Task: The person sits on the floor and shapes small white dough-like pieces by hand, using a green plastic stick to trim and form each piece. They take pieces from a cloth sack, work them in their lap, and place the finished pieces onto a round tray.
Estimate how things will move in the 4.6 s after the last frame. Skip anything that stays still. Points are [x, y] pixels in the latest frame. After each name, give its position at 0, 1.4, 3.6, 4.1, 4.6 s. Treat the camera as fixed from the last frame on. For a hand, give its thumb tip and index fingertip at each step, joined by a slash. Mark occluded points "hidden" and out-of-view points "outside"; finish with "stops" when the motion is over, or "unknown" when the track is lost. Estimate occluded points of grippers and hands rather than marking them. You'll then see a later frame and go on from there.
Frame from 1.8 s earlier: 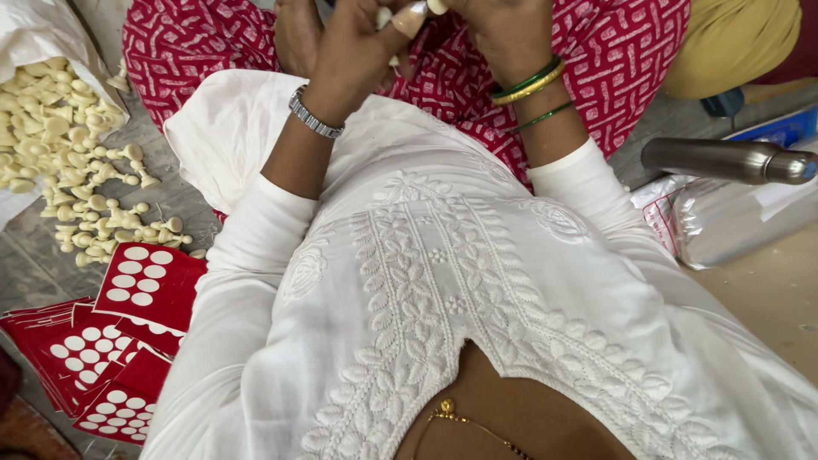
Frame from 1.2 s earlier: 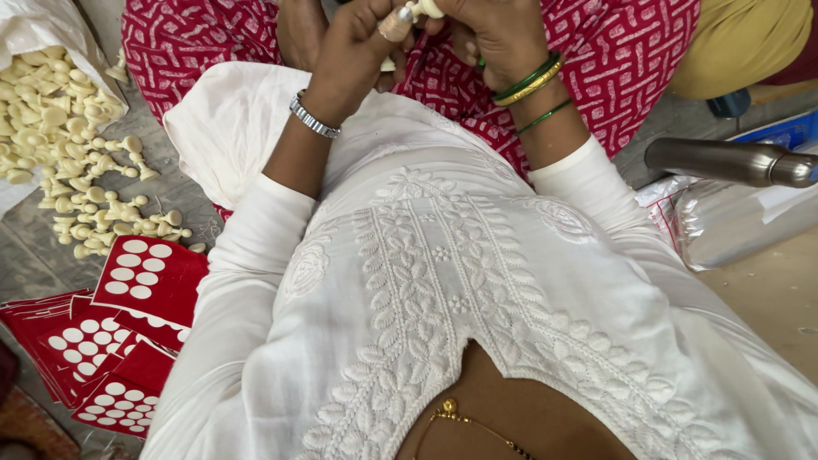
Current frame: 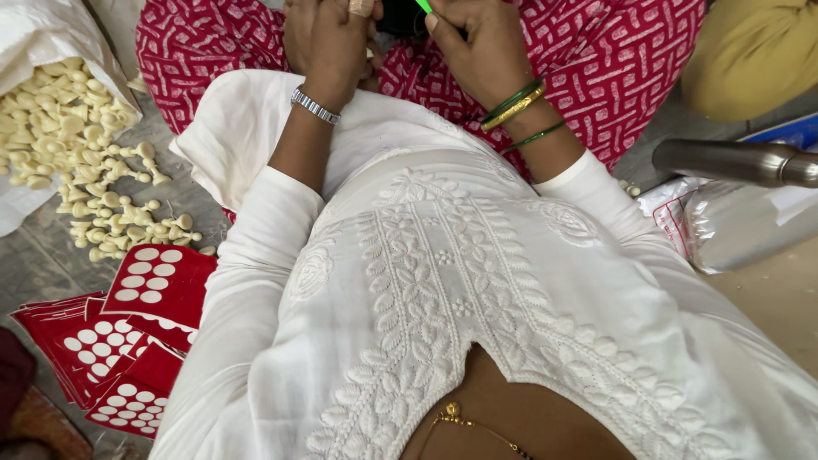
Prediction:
green plastic cutter stick: [424, 6] [431, 35] hidden hidden hidden
right hand: [427, 14]/[437, 23] [393, 31]/[398, 29] outside outside outside

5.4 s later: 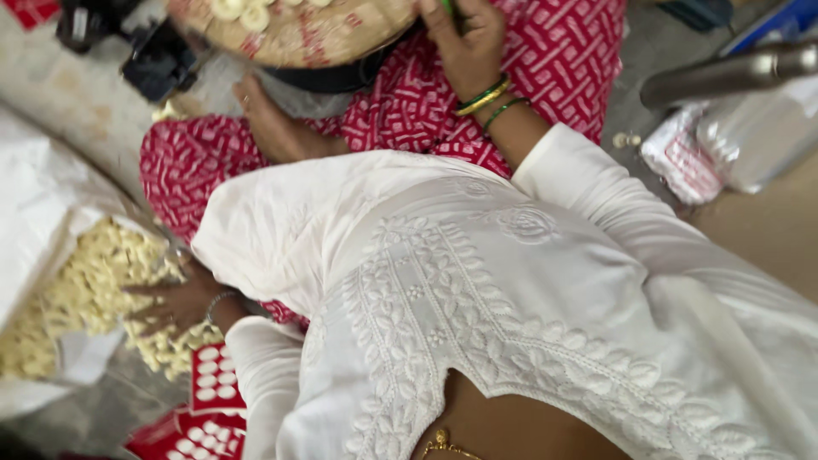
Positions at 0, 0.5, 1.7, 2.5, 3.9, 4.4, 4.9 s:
green plastic cutter stick: [449, 8] outside hidden hidden hidden [466, 47] [454, 49]
handful of cream chess pawns: hidden hidden [87, 297] [399, 128] [397, 148] [397, 149] [372, 137]
left hand: [176, 246]/[117, 290] [143, 265]/[110, 278] [32, 312]/[61, 286] [377, 93]/[408, 106] [390, 101]/[405, 105] [380, 93]/[411, 92] [351, 87]/[368, 86]
right hand: outside/[424, 14] outside outside/[446, 11] [426, 88]/[430, 93] [436, 72]/[440, 88] [423, 68]/[412, 73] [421, 47]/[432, 63]

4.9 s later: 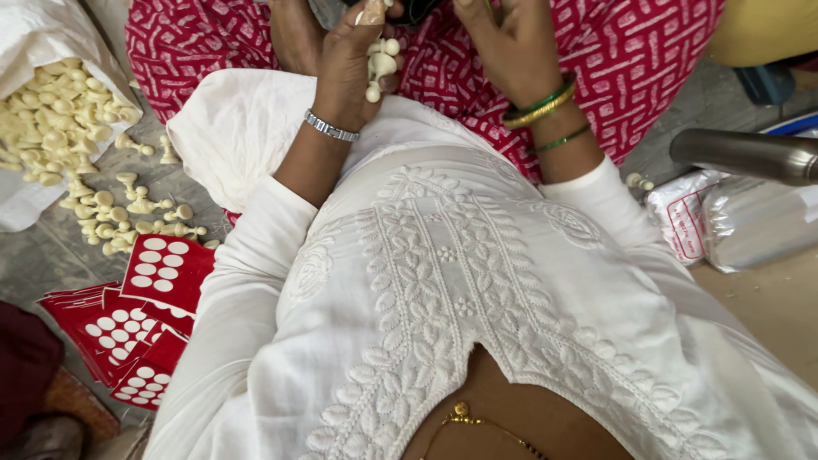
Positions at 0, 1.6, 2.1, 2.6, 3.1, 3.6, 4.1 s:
green plastic cutter stick: [488, 6] hidden [386, 62] [429, 47] [467, 33] [473, 28] [454, 3]
handful of cream chess pawns: [381, 64] [370, 58] [380, 58] [392, 57] [400, 46] [381, 42] [378, 54]
left hand: [377, 3]/[394, 9] [346, 2]/[381, 18] [341, 17]/[366, 31] [382, 10]/[397, 19] [408, 24]/[410, 28] [419, 40]/[413, 42] [393, 38]/[399, 23]

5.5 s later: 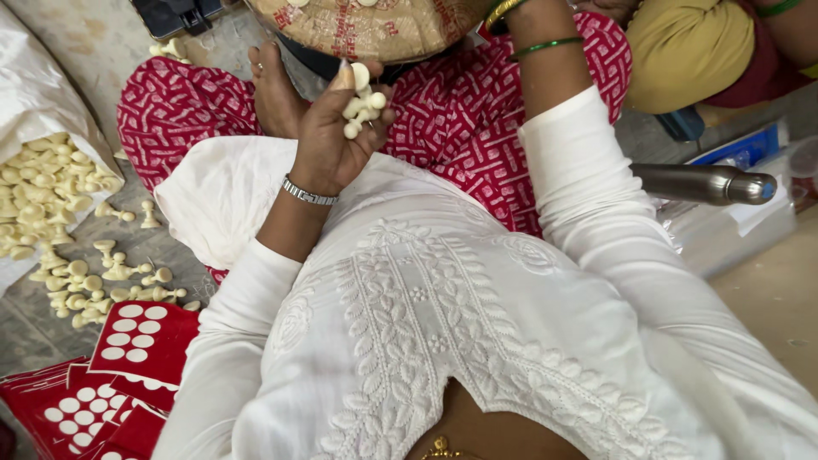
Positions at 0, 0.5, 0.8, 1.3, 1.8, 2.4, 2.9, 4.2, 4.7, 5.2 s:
green plastic cutter stick: hidden hidden hidden hidden [412, 66] [392, 83] [390, 78] hidden hidden [461, 26]
handful of cream chess pawns: [363, 110] [367, 123] [370, 113] [373, 113] [347, 97] [349, 111] [346, 105] [371, 108] [376, 107] [382, 90]
cream chess pawn: [359, 77] [377, 75] [383, 75] [393, 75] hidden hidden hidden hidden hidden hidden
left hand: [343, 74]/[374, 71] [367, 96]/[378, 66] [365, 86]/[370, 76] [372, 85]/[379, 78] [344, 63]/[344, 68] [347, 78]/[347, 81] [343, 71]/[342, 77] [360, 78]/[376, 72] [356, 85]/[381, 76] [335, 70]/[383, 67]

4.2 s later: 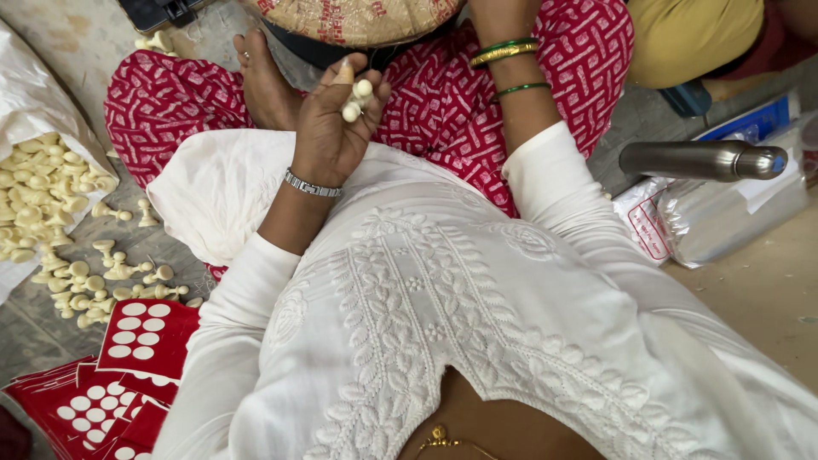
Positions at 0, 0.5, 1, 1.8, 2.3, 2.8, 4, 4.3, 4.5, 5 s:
green plastic cutter stick: hidden hidden [451, 6] [381, 41] [397, 19] [406, 67] [417, 80] [478, 52] hidden hidden
handful of cream chess pawns: [357, 100] [362, 98] [367, 80] hidden hidden hidden hidden hidden hidden hidden
cream chess pawn: hidden hidden hidden [369, 67] [386, 74] hidden hidden hidden hidden hidden
cream chess pawn: hidden hidden hidden [361, 109] [355, 105] [348, 102] [382, 117] [391, 121] [383, 133] [383, 133]
left hand: [343, 67]/[360, 60] [338, 74]/[365, 64] [314, 59]/[366, 54] [350, 70]/[373, 42] [377, 92]/[386, 69] [345, 68]/[353, 72] [387, 80]/[388, 82] [386, 88]/[402, 79] [358, 92]/[398, 90] [350, 95]/[396, 87]

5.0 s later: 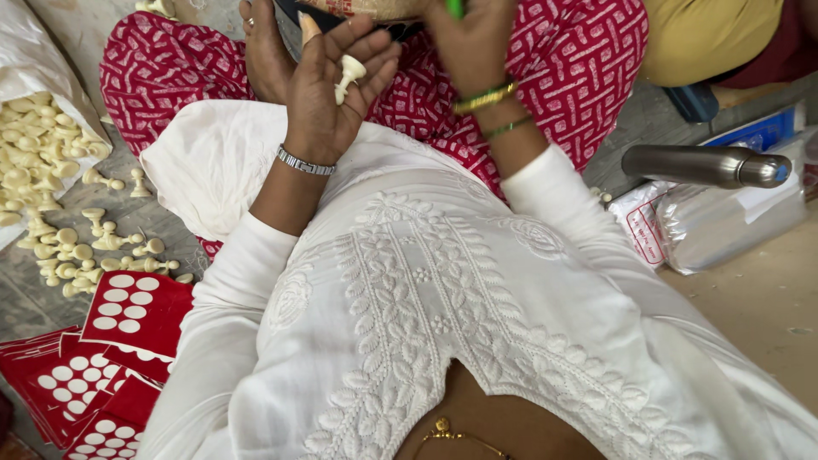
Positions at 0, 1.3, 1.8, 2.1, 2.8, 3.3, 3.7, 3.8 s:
green plastic cutter stick: hidden [412, 54] [407, 50] [406, 47] [459, 5] [481, 1] outside outside
cream chess pawn: [349, 77] hidden [368, 42] [367, 33] outside hidden hidden hidden
left hand: [313, 28]/[365, 26] [357, 51]/[360, 50] [359, 57]/[361, 46] [358, 54]/[358, 43] [408, 55]/[404, 40] [397, 93]/[377, 97] [390, 87]/[360, 84] [390, 89]/[358, 93]

